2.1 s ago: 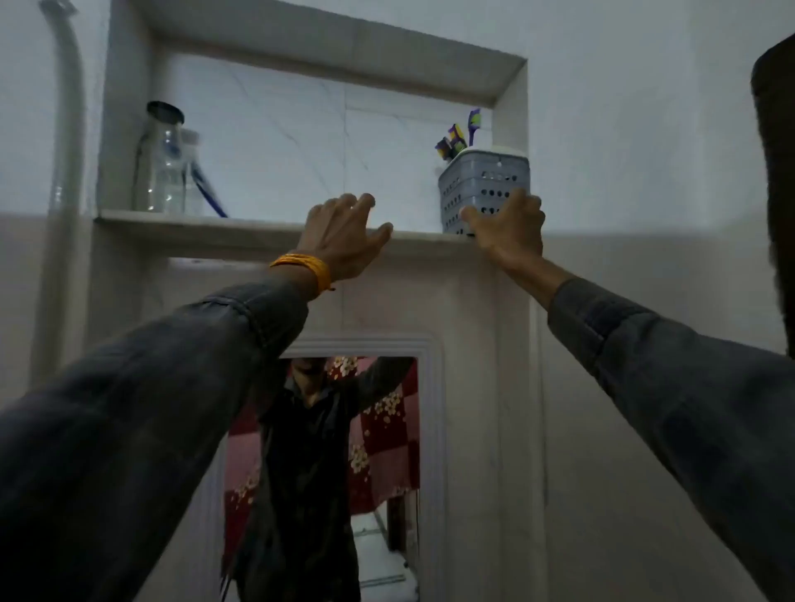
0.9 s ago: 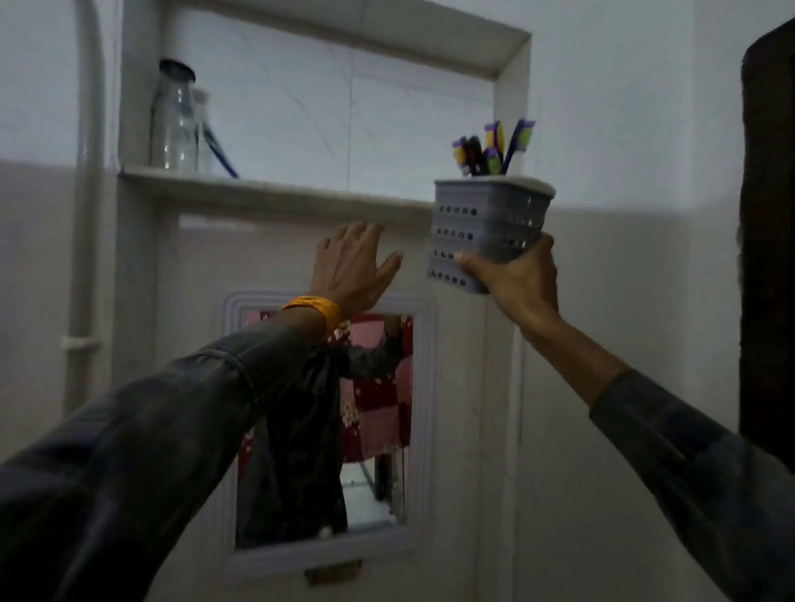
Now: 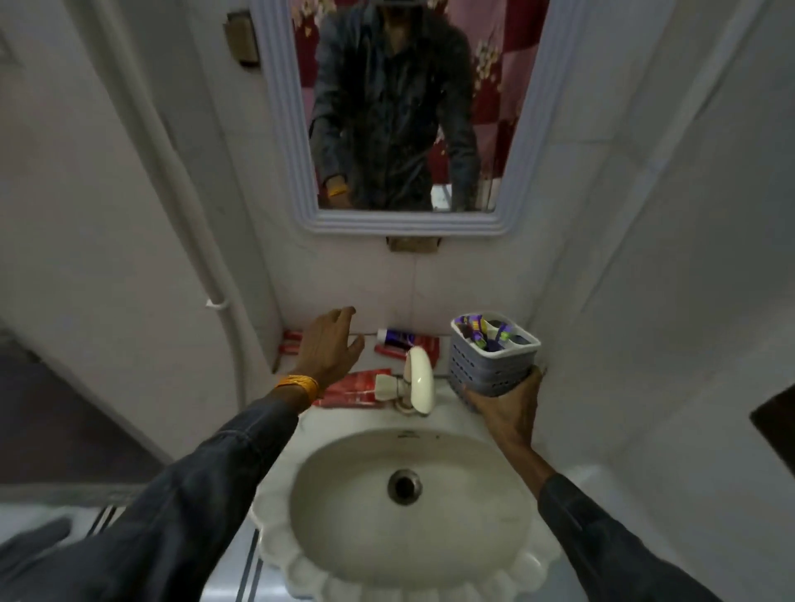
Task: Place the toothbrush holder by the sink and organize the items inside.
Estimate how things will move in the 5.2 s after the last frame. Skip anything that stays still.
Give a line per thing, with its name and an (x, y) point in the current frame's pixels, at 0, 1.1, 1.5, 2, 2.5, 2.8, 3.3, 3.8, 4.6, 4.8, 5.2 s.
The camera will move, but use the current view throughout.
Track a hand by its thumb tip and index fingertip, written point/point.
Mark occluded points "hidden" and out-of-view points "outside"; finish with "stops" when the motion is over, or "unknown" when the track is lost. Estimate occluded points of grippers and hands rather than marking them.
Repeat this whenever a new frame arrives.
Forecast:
gray toothbrush holder with toothbrushes: (491, 356) (482, 390) stops
large red toothpaste tube: (355, 382) (367, 374) (402, 282) (457, 333) (463, 358) (463, 366) stops
slim red toothpaste tube: (349, 402) (349, 402) (349, 402) (349, 402) (349, 402) (349, 402) (364, 392) (376, 309) (465, 354) hidden hidden
left hand: (363, 337)/(351, 309) (362, 371)/(352, 366) (403, 286)/(398, 277) (452, 328)/(453, 319) (457, 358)/(452, 349) (450, 331)/(434, 343) (363, 398)/(362, 387) (380, 303)/(380, 301) (463, 343)/(463, 343) (405, 332)/(405, 329) (403, 338)/(401, 324)
right hand: (456, 387)/(516, 363) (448, 421)/(502, 396) (447, 417)/(500, 388) (447, 411)/(501, 385) (449, 410)/(501, 387) (451, 414)/(502, 387) (451, 418)/(502, 388) (448, 408)/(502, 381) stops

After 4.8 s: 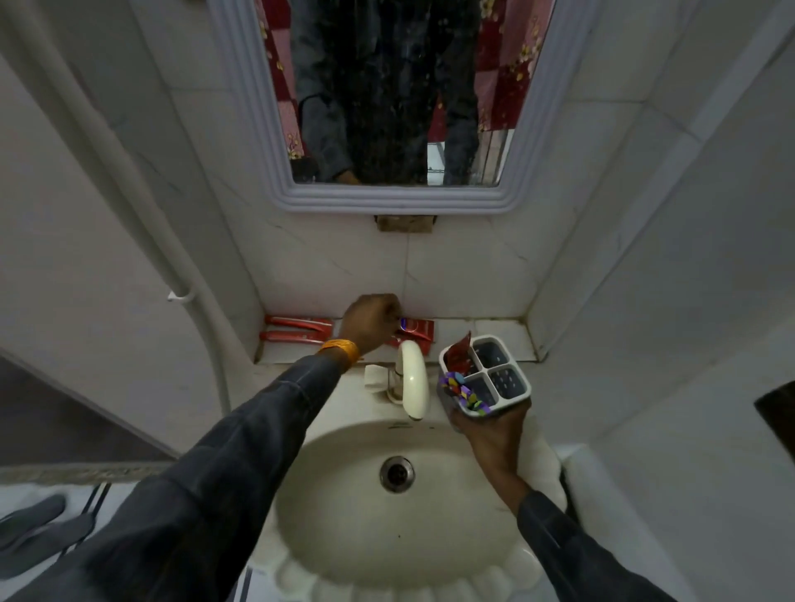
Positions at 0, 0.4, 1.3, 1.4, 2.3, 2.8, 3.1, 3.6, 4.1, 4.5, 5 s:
red and blue toothpaste tube: (412, 329) (409, 319) (495, 275) (516, 284) (504, 354) (500, 352) (503, 355) (499, 353) (476, 349) (473, 349) (481, 353)
small red toothpaste tube: (404, 344) (404, 344) (404, 344) (404, 344) (408, 347) (409, 302) (463, 288) (497, 341) hidden hidden hidden
red toothpaste tube: (293, 336) (293, 336) (293, 336) (293, 336) (293, 336) (293, 336) (293, 336) (293, 336) (297, 336) (324, 332) (489, 327)
left hand: (396, 321)/(396, 318) (394, 325)/(393, 309) (482, 310)/(474, 283) (504, 315)/(494, 290) (392, 355)/(385, 342) (404, 327)/(397, 319) (475, 314)/(470, 301) (474, 329)/(471, 317) (299, 339)/(304, 326) (349, 329)/(337, 319) (503, 336)/(498, 321)

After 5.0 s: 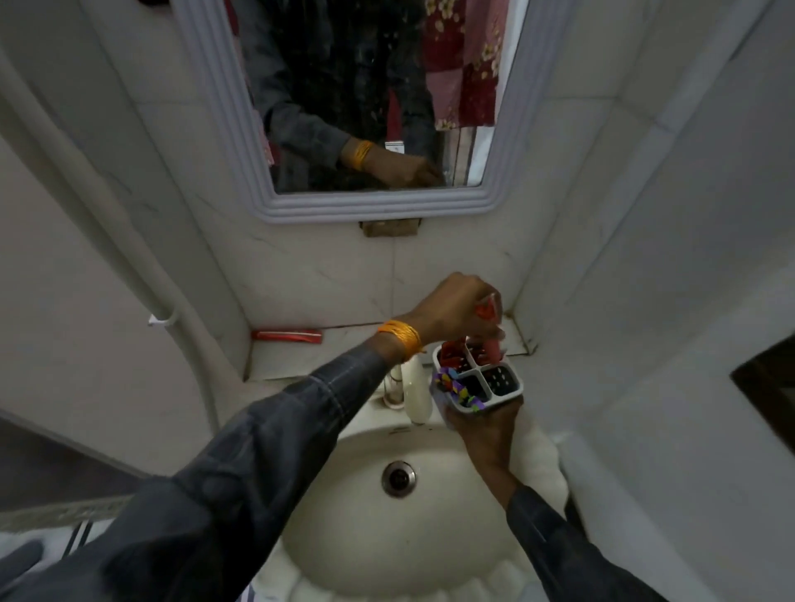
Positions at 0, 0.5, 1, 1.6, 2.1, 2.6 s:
gray toothbrush holder with toothbrushes: (477, 379) (477, 377) (478, 376) (476, 377) (483, 387) (490, 349)
large red toothpaste tube: (452, 356) (451, 351) (453, 352) (450, 353) (458, 335) (466, 316)
red and blue toothpaste tube: (489, 357) (488, 357) (489, 358) (490, 357) (494, 340) (498, 323)
red toothpaste tube: (491, 328) (499, 379) (495, 376) (500, 377) (510, 383) (530, 348)
red toothpaste tube: (287, 335) (287, 335) (300, 340) (456, 303) (497, 368) (510, 335)
left hand: (498, 333)/(492, 318) (421, 309)/(424, 306) (297, 338)/(294, 329) (465, 311)/(456, 297) (494, 358)/(497, 350) (460, 296)/(448, 273)
right hand: (440, 402)/(487, 366) (439, 407)/(485, 366) (441, 412)/(489, 372) (438, 404)/(486, 364) (443, 408)/(490, 376) (453, 366)/(511, 344)

